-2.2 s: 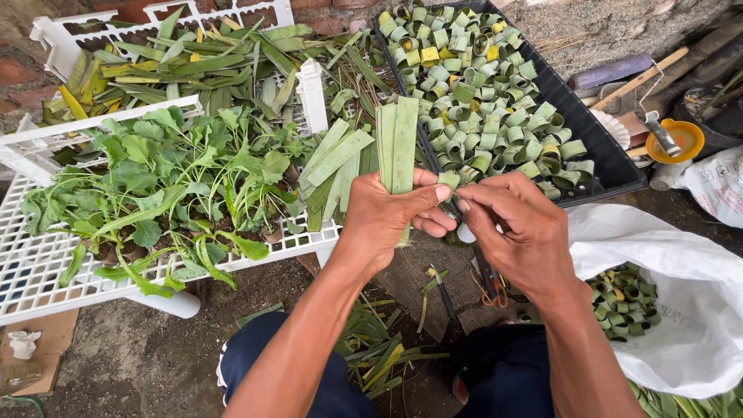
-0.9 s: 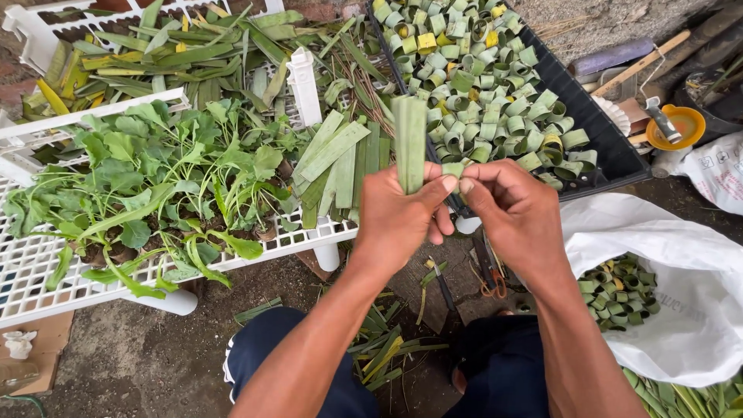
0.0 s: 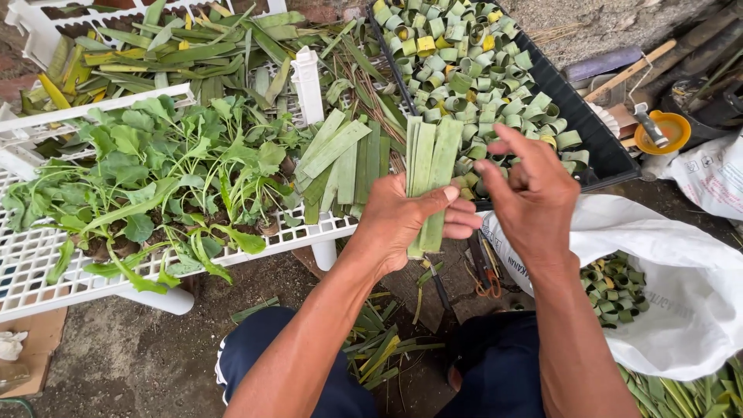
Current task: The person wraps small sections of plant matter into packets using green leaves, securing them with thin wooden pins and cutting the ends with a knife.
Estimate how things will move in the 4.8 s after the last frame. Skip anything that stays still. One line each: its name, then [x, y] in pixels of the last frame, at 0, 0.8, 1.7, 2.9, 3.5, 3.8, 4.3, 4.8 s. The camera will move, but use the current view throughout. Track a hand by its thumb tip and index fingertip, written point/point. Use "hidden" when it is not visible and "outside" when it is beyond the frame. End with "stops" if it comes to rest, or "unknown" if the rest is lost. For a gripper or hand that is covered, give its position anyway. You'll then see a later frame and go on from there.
bunch of green leaf strips: [432, 176] [418, 174] [420, 171] [415, 166] [359, 135] [350, 137] [340, 146] [340, 146]
thin wooden pin: hidden [496, 152] [486, 157] [471, 174] [491, 164] [483, 180] [461, 198] [397, 156]
left hand: [455, 192]/[458, 188] [437, 179]/[444, 183] [429, 181]/[443, 183] [449, 203]/[451, 200] [354, 154]/[363, 145] [351, 148]/[324, 120] [450, 204]/[460, 200] [394, 172]/[395, 161]
right hand: [483, 163]/[497, 125] [506, 148]/[486, 128] [499, 149]/[482, 128] [496, 153]/[487, 132] [507, 147]/[510, 128] [502, 156]/[508, 132] [466, 186]/[477, 169] [443, 311]/[440, 308]

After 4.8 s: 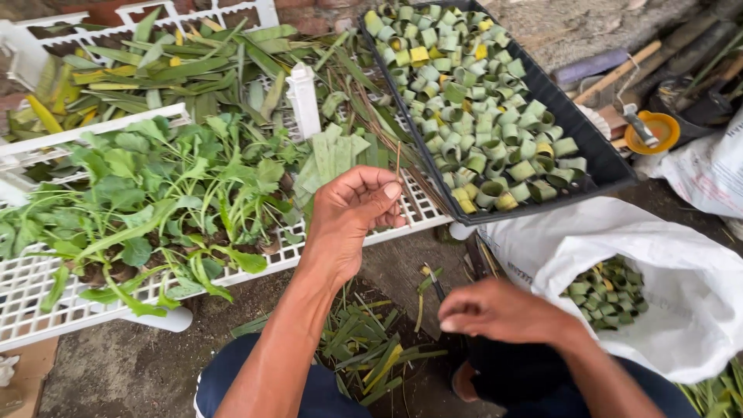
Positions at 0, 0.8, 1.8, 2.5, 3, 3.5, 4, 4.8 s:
thin wooden pin: [398, 176] [323, 196] [316, 182] [335, 198] [363, 169] [402, 186] [445, 208] [451, 217]
small black-handled knife: [438, 288] [445, 300] [431, 302] [424, 308] [538, 242] [507, 195] [519, 196] [496, 207]
left hand: [396, 192]/[396, 181] [326, 201]/[323, 183] [321, 195]/[315, 179] [332, 197]/[326, 182] [361, 166]/[353, 153] [403, 189]/[404, 179] [412, 212]/[443, 205] [438, 213]/[450, 211]
right hand: [448, 327]/[444, 324] [443, 328]/[451, 326] [440, 329]/[446, 329] [451, 305]/[444, 294] [538, 262]/[522, 228] [471, 216]/[459, 204] [461, 219]/[468, 200] [481, 236]/[464, 210]

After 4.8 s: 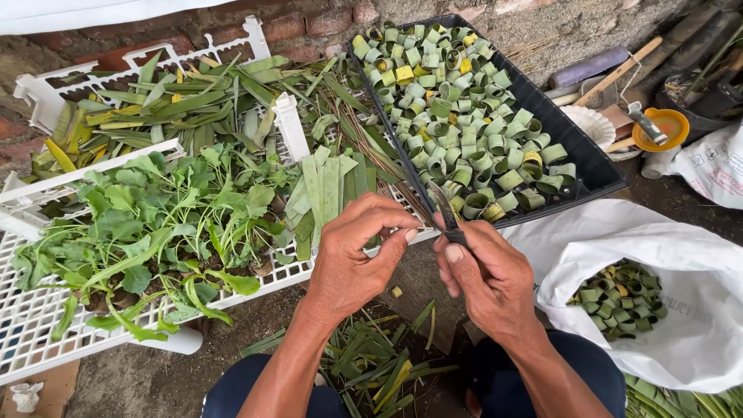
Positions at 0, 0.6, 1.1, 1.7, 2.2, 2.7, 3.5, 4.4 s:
left hand: [411, 227]/[421, 224] [418, 241]/[424, 233] [418, 239]/[424, 233] [418, 238]/[423, 232] stops

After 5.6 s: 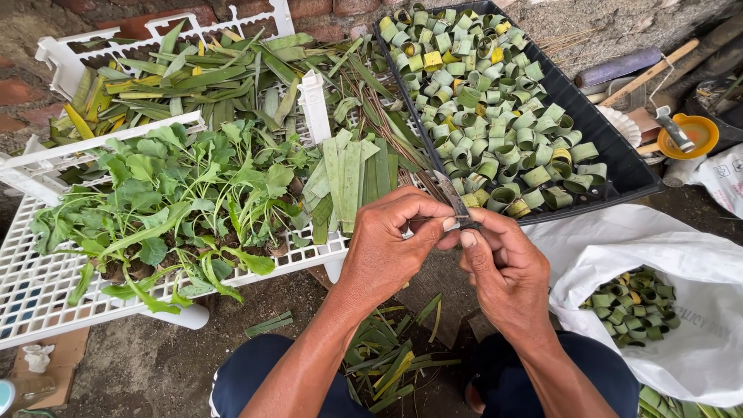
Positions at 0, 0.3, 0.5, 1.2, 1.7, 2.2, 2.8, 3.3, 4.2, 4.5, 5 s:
thin wooden pin: [460, 219] [462, 219] [463, 217] [460, 213] [463, 209] [466, 212] [462, 219] [463, 218] [449, 251] [446, 254] [394, 220]
thin wooden pin sliver: hidden hidden hidden hidden hidden hidden hidden hidden [456, 253] [451, 263] [397, 238]
small black-handled knife: [457, 207] [458, 205] [458, 204] [452, 205] [459, 202] [457, 208] [450, 218] [461, 210] [469, 232] [465, 238] [474, 320]
left hand: [443, 220]/[452, 218] [448, 221]/[452, 217] [446, 221]/[447, 213] [442, 220]/[442, 214] [434, 219]/[436, 215] [436, 221]/[438, 219] [441, 226]/[443, 223] [436, 229]/[438, 224] [438, 233]/[446, 239] [449, 248]/[451, 254] [397, 221]/[398, 220]
right hand: [469, 232]/[466, 204] [468, 230]/[472, 198] [469, 230]/[474, 201] [464, 231]/[468, 203] [471, 231]/[475, 205] [470, 233]/[466, 205] [452, 239]/[450, 214] [472, 236]/[470, 211] [463, 234]/[479, 198] [463, 233]/[474, 196] [489, 323]/[470, 307]

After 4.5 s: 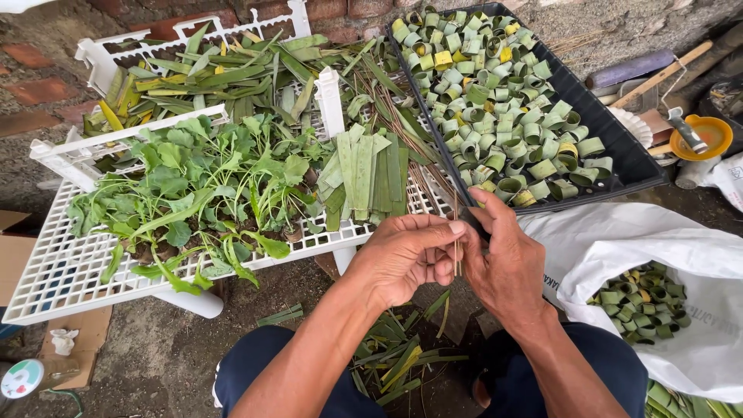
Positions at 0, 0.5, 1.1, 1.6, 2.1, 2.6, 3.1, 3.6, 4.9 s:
bunch of green leaf strips: [356, 170] [356, 170] [356, 170] [356, 170] [356, 170] [356, 170] [354, 154] [365, 151] [372, 146]
thin wooden pin: [455, 236] [405, 204] [468, 223] [496, 202] [510, 191] [519, 209] [561, 229] [551, 219] hidden
thin wooden pin sliver: [460, 244] [408, 221] [470, 235] [439, 194] [443, 247] [321, 176] hidden hidden hidden
small black-handled knife: [474, 221] [482, 309] hidden hidden hidden hidden hidden hidden hidden
left hand: [458, 230]/[460, 236] [408, 205]/[409, 205] [473, 221]/[466, 214] [441, 194]/[445, 183] [448, 238]/[455, 233] [358, 191]/[349, 203] [361, 183]/[346, 186] [383, 168]/[377, 149] [397, 125]/[417, 146]
right hand: [472, 216]/[482, 180] [496, 312]/[478, 297] [503, 251]/[494, 240] [496, 222]/[492, 204] [507, 212]/[502, 202] [516, 209]/[513, 203] [559, 229]/[557, 216] [545, 224]/[543, 213] [439, 207]/[440, 172]

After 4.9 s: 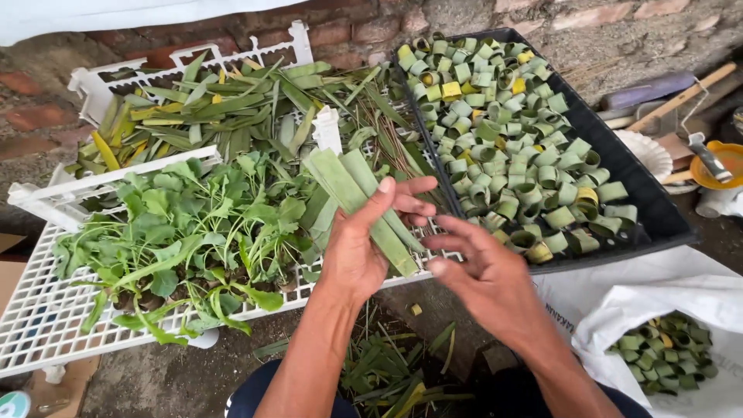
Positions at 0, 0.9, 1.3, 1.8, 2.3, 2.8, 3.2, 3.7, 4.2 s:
bunch of green leaf strips: [362, 209] [386, 212] [448, 245] [455, 245] [421, 222] [433, 236] [411, 220] [396, 214] [412, 224]
green leaf strip for a ring: hidden hidden [462, 252] [471, 279] [474, 252] [470, 247] [467, 254] [437, 233] [441, 233]
left hand: [390, 186]/[412, 209] [397, 199]/[409, 200] [465, 263]/[464, 258] [478, 277]/[473, 279] [445, 242]/[450, 225] [451, 252]/[463, 228] [459, 252]/[449, 245] [433, 241]/[427, 229] [438, 239]/[434, 230]
right hand: [437, 269]/[439, 226] [456, 276]/[454, 250] [505, 229]/[516, 187] [502, 232]/[497, 219] [489, 250]/[486, 231] [477, 252]/[480, 240] [467, 252]/[471, 241] [476, 247]/[457, 218] [464, 258]/[456, 236]

